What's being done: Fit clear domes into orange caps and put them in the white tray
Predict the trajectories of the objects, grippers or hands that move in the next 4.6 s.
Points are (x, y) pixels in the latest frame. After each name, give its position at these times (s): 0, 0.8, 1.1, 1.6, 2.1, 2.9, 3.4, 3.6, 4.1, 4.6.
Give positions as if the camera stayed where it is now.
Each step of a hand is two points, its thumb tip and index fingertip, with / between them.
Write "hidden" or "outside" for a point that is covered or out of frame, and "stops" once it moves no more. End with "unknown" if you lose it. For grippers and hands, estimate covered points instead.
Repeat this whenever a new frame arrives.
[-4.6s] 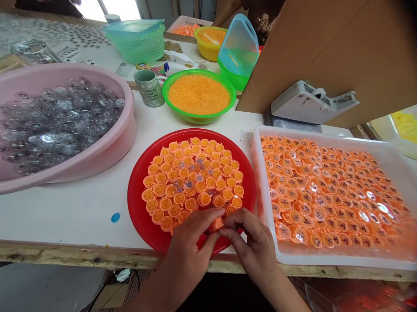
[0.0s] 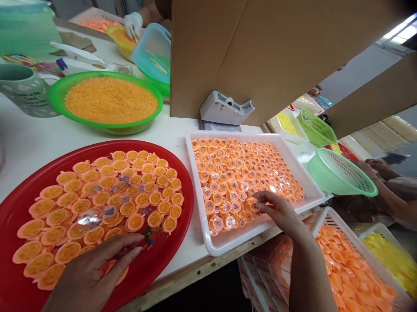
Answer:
orange cap with clear dome: (253, 204) (139, 257) (146, 253) (258, 209) hidden hidden hidden hidden hidden hidden
orange cap: (117, 271) hidden hidden hidden (99, 293) (121, 264) (117, 266) (117, 265) (110, 264) (117, 250)
clear plastic dome: hidden hidden hidden hidden hidden hidden hidden hidden (135, 198) (141, 249)
left hand: (134, 248)/(138, 238) (127, 254)/(146, 237) (134, 236)/(148, 228) (149, 238)/(152, 224) (87, 295)/(102, 290) (108, 282)/(119, 262) (113, 278)/(120, 256) (112, 278)/(120, 254) (113, 271)/(113, 252) (114, 259)/(117, 239)
right hand: (254, 203)/(252, 200) (149, 260)/(141, 252) (159, 258)/(152, 248) (252, 203)/(252, 202) unknown

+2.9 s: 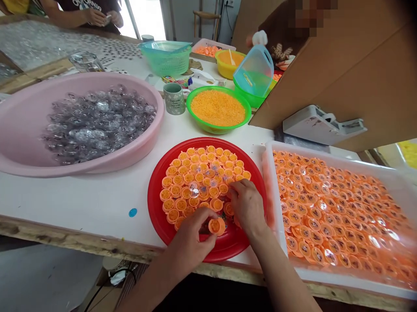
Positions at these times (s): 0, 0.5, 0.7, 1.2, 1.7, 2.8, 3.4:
orange cap: (216, 226) (215, 226) (216, 226) (212, 222) (217, 215) (231, 230) (232, 232)
clear plastic dome: hidden hidden hidden (229, 182) (234, 223) (231, 228) hidden
left hand: (213, 234)/(221, 224) (219, 233)/(222, 220) (220, 232)/(223, 219) (221, 227)/(218, 214) (221, 220)/(221, 207) (234, 236)/(243, 218) (234, 236)/(241, 218)
right hand: (233, 191)/(228, 188) (229, 181)/(223, 181) (233, 181)/(226, 181) (232, 188)/(226, 183) (238, 228)/(236, 223) (237, 228)/(237, 232) (240, 230)/(238, 235)

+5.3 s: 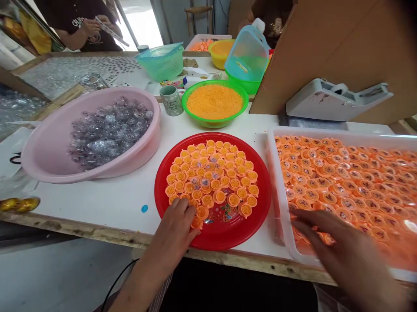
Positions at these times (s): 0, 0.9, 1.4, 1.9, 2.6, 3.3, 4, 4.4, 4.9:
orange cap: (196, 224) (208, 218) (213, 224) (218, 222) (221, 214) (206, 210) (208, 207) (224, 212) (226, 213)
clear plastic dome: hidden hidden hidden hidden (231, 211) (229, 219) (228, 225) (240, 218) (233, 217)
left hand: (195, 226)/(196, 222) (215, 221)/(214, 218) (216, 211)/(216, 225) (218, 213)/(224, 214) (224, 218)/(225, 205) (211, 201)/(213, 199) (211, 200)/(212, 199) (226, 208)/(228, 201) (227, 207)/(231, 201)
right hand: (297, 226)/(291, 217) (238, 180)/(234, 184) (243, 180)/(237, 177) (238, 176)/(234, 179) (242, 205)/(243, 201) (228, 219)/(218, 219) (230, 224)/(230, 228) (239, 220)/(242, 222) (238, 218)/(232, 210)

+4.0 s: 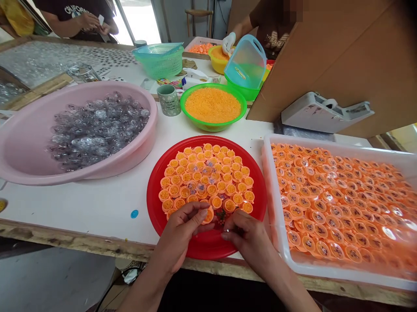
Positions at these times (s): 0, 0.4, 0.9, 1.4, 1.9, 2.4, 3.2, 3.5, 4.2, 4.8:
orange cap: (207, 214) (223, 220) (225, 221) (220, 213) (223, 217) (222, 214) (224, 216) (228, 222) stops
clear plastic dome: (225, 232) (239, 226) (231, 225) (237, 228) (235, 225) (233, 223) (238, 216) (233, 223) hidden hidden
left hand: (210, 207)/(210, 206) (225, 216)/(226, 208) (227, 215)/(229, 209) (220, 208)/(221, 204) (226, 213)/(224, 208) (222, 210)/(222, 207) (226, 214)/(223, 208) (234, 227)/(233, 213) (229, 231)/(231, 209) (229, 232)/(233, 209)
right hand: (227, 231)/(227, 236) (238, 229)/(241, 231) (236, 226)/(230, 217) (239, 225)/(232, 218) (237, 224)/(239, 223) (235, 223)/(231, 213) (238, 224)/(240, 224) (235, 226)/(236, 223) (238, 227)/(238, 230) (239, 229)/(236, 230)

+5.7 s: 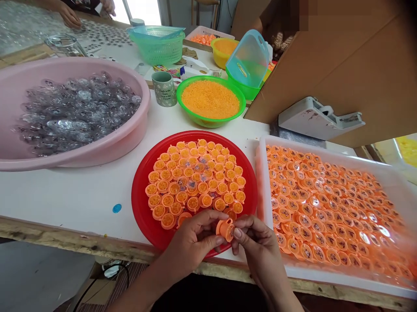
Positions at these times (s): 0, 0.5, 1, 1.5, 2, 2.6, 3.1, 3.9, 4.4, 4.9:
orange cap: (225, 229) (225, 229) (221, 229) (221, 231) (224, 232) (223, 232) (223, 230) (216, 232) (219, 231) (218, 226)
left hand: (227, 238)/(232, 220) (224, 235)/(232, 218) (228, 236)/(232, 219) (227, 241)/(229, 222) (224, 242)/(230, 221) (233, 244)/(233, 227) (231, 240)/(230, 230) (228, 241)/(225, 231) (228, 239)/(228, 230) (221, 233)/(223, 217)
right hand: (235, 231)/(236, 229) (234, 231)/(234, 231) (231, 234)/(228, 235) (233, 235)/(229, 234) (239, 241)/(231, 238) (238, 239)/(230, 234) (237, 239)/(230, 238) (229, 233)/(227, 241) (228, 233)/(226, 240) (225, 230)/(224, 235)

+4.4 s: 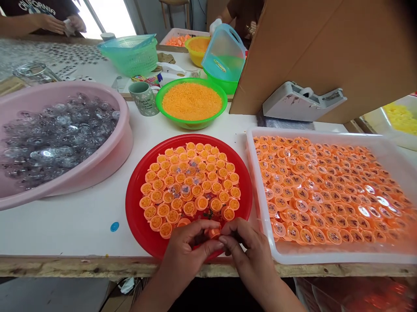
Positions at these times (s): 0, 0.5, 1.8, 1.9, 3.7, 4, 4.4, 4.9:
orange cap: (214, 233) (214, 228) (214, 231) (213, 230) (235, 233) (263, 235) hidden hidden
orange cap: (184, 224) (184, 224) (184, 224) (184, 224) (184, 224) (184, 224) (184, 224) (193, 231)
left hand: (223, 241)/(223, 231) (217, 235)/(218, 218) (218, 241)/(217, 237) (218, 236)/(215, 225) unknown
right hand: (224, 234)/(223, 241) (221, 231)/(221, 236) (223, 240)/(221, 242) (221, 236)/(221, 225) (232, 245)/(229, 224) (264, 240)/(258, 228) unknown

